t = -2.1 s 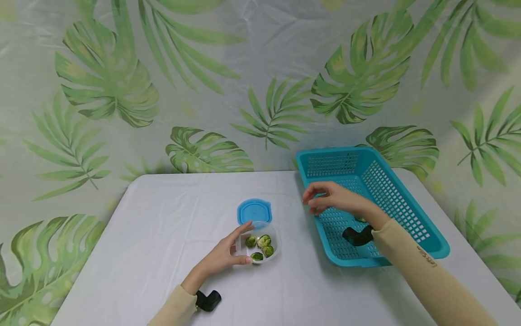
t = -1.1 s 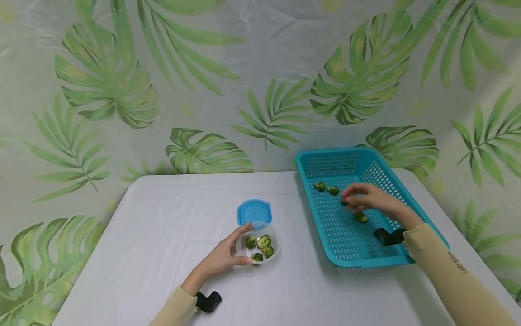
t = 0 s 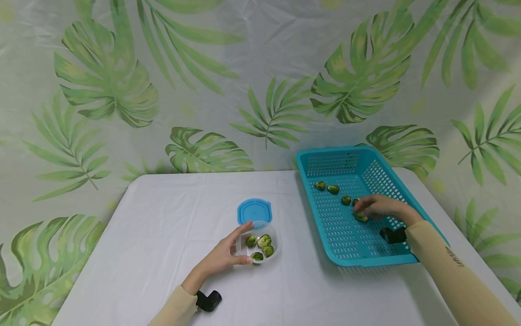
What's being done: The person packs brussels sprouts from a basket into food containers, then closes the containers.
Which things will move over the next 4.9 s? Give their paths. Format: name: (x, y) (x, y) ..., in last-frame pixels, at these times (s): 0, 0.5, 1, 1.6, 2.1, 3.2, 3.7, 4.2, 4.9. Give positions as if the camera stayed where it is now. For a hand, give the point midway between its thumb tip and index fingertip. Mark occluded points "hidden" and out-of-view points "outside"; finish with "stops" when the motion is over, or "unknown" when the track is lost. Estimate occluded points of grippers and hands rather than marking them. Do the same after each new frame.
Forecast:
green brussels sprout: (361, 216) (360, 215) (358, 208) (345, 203) (328, 204) (286, 217) (273, 226) (265, 236) (251, 249)
right hand: (359, 212) (360, 212) (358, 204) (344, 200) (327, 200) (288, 213) (276, 222) (268, 232) (269, 235)

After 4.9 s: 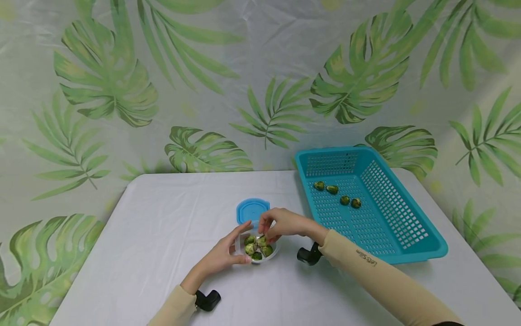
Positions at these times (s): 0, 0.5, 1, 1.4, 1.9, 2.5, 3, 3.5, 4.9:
green brussels sprout: (356, 203) (356, 203) (356, 203) (356, 203) (356, 203) (356, 203) (356, 203) (358, 204) (339, 196)
right hand: (268, 234) (279, 219) (298, 205) (316, 195) (337, 188) (349, 190) (354, 194) (357, 199) (340, 192)

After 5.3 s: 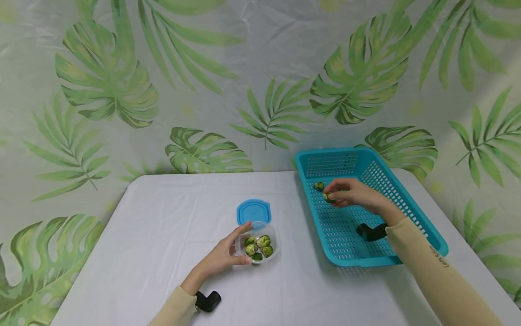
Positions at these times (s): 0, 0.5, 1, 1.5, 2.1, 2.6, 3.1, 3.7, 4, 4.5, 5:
green brussels sprout: (329, 197) (313, 203) (299, 209) (286, 218) (273, 230) (263, 241) (264, 253) stops
right hand: (329, 194) (315, 199) (302, 205) (290, 214) (276, 226) (269, 235) (271, 234) (283, 215) (295, 207) (316, 195) (331, 190)

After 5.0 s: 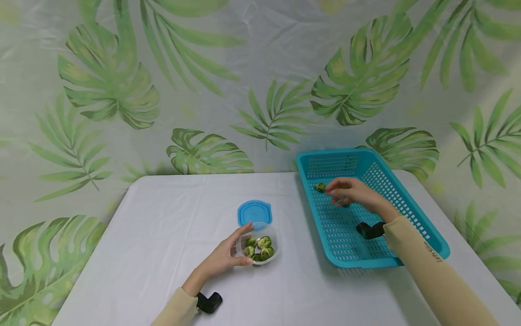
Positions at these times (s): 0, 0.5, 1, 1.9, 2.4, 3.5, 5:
green brussels sprout: (346, 204) (346, 204) (346, 204) (346, 202) (344, 196) (331, 193) (295, 205)
right hand: (332, 191) (341, 189) (347, 189) (346, 198) (342, 193) (331, 189) (297, 200)

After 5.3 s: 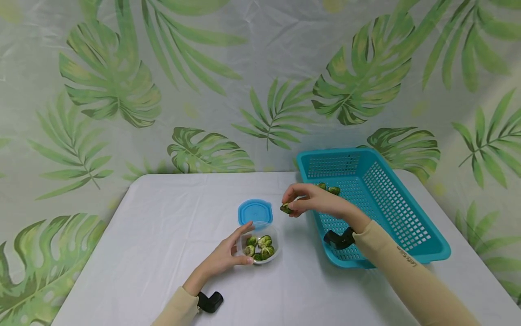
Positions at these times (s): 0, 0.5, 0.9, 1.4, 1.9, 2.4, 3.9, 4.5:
green brussels sprout: (287, 208) (273, 221) (265, 232) (258, 240) stops
right hand: (290, 204) (274, 217) (266, 225) (261, 233) (263, 232) (278, 212) (331, 180) (335, 180)

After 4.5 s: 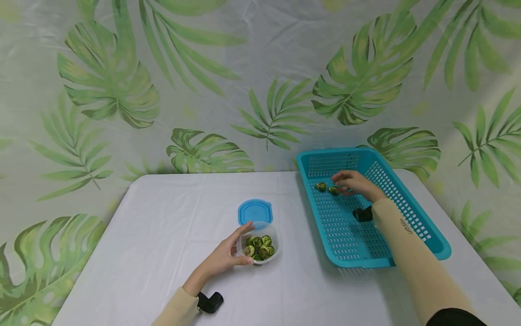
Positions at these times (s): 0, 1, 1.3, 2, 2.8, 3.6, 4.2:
green brussels sprout: (334, 190) (334, 192) (335, 192) (334, 186) (327, 183) (313, 191) (297, 204)
right hand: (336, 181) (335, 188) (337, 189) (336, 183) (332, 180) (316, 188) (300, 199)

